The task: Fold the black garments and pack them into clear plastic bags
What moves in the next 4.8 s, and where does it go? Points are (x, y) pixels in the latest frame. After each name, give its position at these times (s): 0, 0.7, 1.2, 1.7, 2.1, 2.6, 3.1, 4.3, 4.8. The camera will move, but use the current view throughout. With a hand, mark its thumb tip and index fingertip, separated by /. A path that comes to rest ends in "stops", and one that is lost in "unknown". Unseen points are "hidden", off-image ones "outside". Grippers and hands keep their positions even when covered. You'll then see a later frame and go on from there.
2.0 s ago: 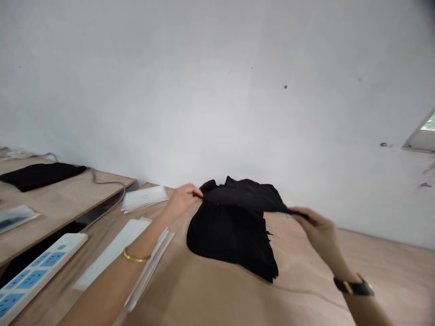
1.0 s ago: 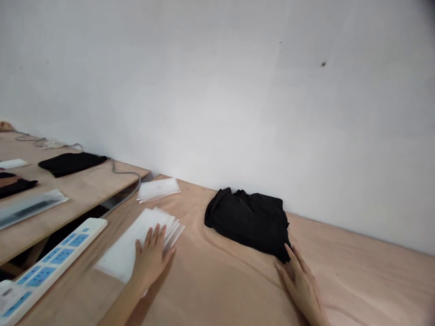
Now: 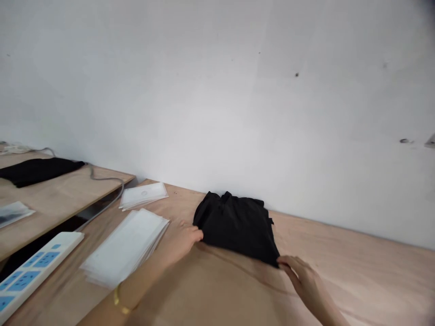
black fabric garment: (237, 230) (219, 310) (222, 295) (221, 303) (224, 307) (228, 306) (238, 276) (241, 269) (243, 267)
right hand: (283, 266)/(278, 266) (242, 301)/(237, 272) (260, 252)/(256, 250) (273, 268)/(263, 272) (263, 275)/(253, 267) (275, 272)/(269, 270) (284, 285)/(278, 285) (209, 281)/(211, 255) (244, 254)/(242, 246)

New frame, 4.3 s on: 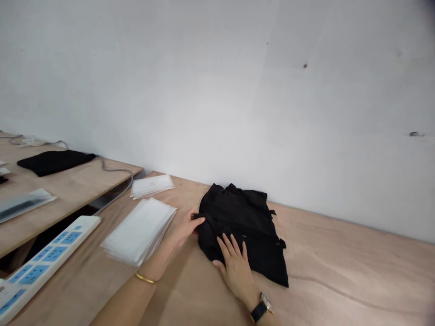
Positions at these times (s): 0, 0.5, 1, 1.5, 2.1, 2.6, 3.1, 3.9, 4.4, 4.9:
black fabric garment: (243, 250) (246, 248) (246, 248) (242, 254) (235, 261) (228, 254) (236, 258) (239, 256) (234, 267) hidden
clear plastic bag with logo: hidden hidden hidden hidden hidden hidden (141, 229) (192, 253) (196, 262) (211, 263)
left hand: (210, 217)/(209, 215) (215, 259)/(227, 244) (213, 261)/(222, 254) (217, 276)/(227, 277) (226, 240)/(227, 250) (224, 233)/(219, 229) unknown
right hand: (214, 259)/(216, 238) (247, 237)/(244, 230) (230, 224)/(227, 221) (225, 280)/(217, 262) (253, 253)/(244, 250) (233, 256)/(235, 240) (245, 244)/(241, 237) (241, 245)/(238, 241) (232, 256)/(230, 244) unknown

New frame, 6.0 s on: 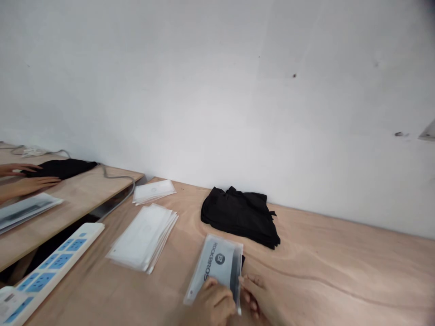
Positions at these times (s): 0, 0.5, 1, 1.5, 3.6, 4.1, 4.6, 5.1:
black fabric garment: (220, 271) (218, 258) (216, 269) (226, 257) (308, 237) stops
black fabric garment: (239, 216) (239, 216) (239, 216) (239, 216) (238, 213) (226, 271) (225, 267) (230, 273)
clear plastic bag with logo: (216, 271) (215, 258) (213, 269) (225, 258) (310, 237) stops
left hand: (229, 300)/(229, 310) (228, 293)/(232, 303) (230, 307)/(236, 316) (206, 293)/(209, 299) (203, 231)/(207, 237) (207, 265)/(211, 261) (220, 233)/(222, 228) (204, 247)/(221, 249)
right hand: (237, 278)/(233, 279) (233, 284)/(232, 299) (234, 270)/(243, 289) (260, 254)/(261, 265) (277, 243)/(273, 249) (261, 267)/(254, 263) (263, 250)/(260, 245) (276, 252)/(260, 247)

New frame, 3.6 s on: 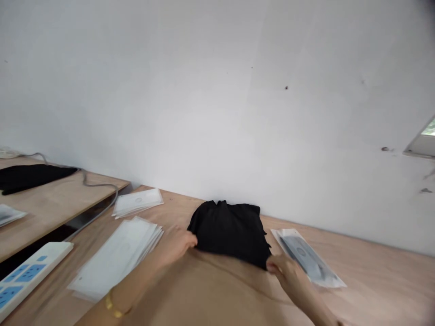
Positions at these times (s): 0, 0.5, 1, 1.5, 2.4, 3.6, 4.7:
black fabric garment: (230, 233) (213, 308) (213, 300) (218, 309) (227, 288) (226, 273) (224, 277)
left hand: (190, 254)/(194, 261) (192, 298)/(197, 293) (209, 254)/(212, 247) (190, 273)/(209, 275) (205, 261)/(209, 259) (186, 256)/(181, 254) (196, 301)/(207, 301)
right hand: (272, 267)/(268, 274) (254, 298)/(246, 293) (257, 275)/(253, 269) (271, 278)/(254, 271) (270, 275)/(268, 277) (226, 271)/(219, 253) (197, 244)/(197, 248)

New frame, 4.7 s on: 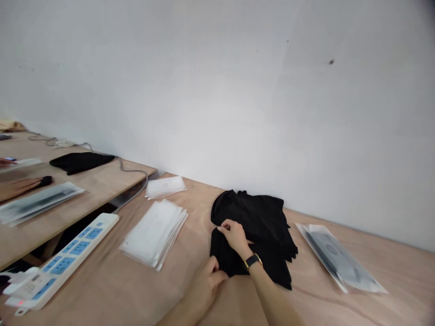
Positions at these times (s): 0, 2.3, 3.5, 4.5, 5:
black fabric garment: (248, 258) (259, 257) (268, 266) (260, 287) (266, 284)
clear plastic bag with logo: hidden (157, 228) (190, 231) (222, 259) (225, 274)
left hand: (221, 274)/(231, 275) (251, 230)/(250, 229) (198, 240)/(196, 244) (237, 258)/(239, 265) (243, 263)/(241, 271)
right hand: (220, 227)/(220, 230) (288, 251)/(269, 256) (269, 258)/(270, 251) (263, 277)/(261, 266) (269, 275)/(262, 261)

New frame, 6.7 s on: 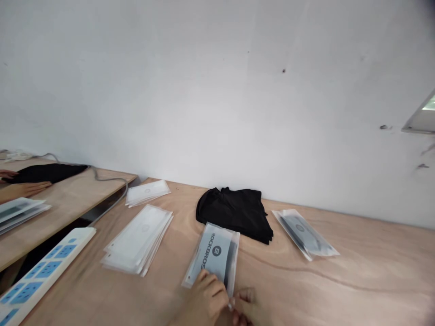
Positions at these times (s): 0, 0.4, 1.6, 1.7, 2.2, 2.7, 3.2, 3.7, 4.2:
black fabric garment: (217, 260) (227, 261) (238, 253) (259, 231) (304, 227) stops
black fabric garment: (235, 213) (235, 213) (235, 213) (235, 213) (235, 213) (234, 208) (220, 274) (222, 273) (225, 269)
clear plastic bag with logo: (213, 260) (225, 263) (238, 254) (260, 232) (305, 227) stops
left hand: (227, 300)/(224, 306) (203, 293)/(209, 303) (203, 248)/(204, 232) (201, 245)/(202, 231) (204, 223)/(209, 224) (202, 221)/(206, 225) (199, 275)/(210, 265) (216, 235)/(214, 232) (212, 235)/(216, 234)
right hand: (225, 301)/(231, 312) (260, 259)/(267, 269) (260, 248)/(258, 250) (276, 239)/(274, 239) (297, 230)/(299, 228) (271, 232)/(267, 236) (247, 282)/(238, 267) (256, 240)/(250, 235) (264, 240)/(257, 235)

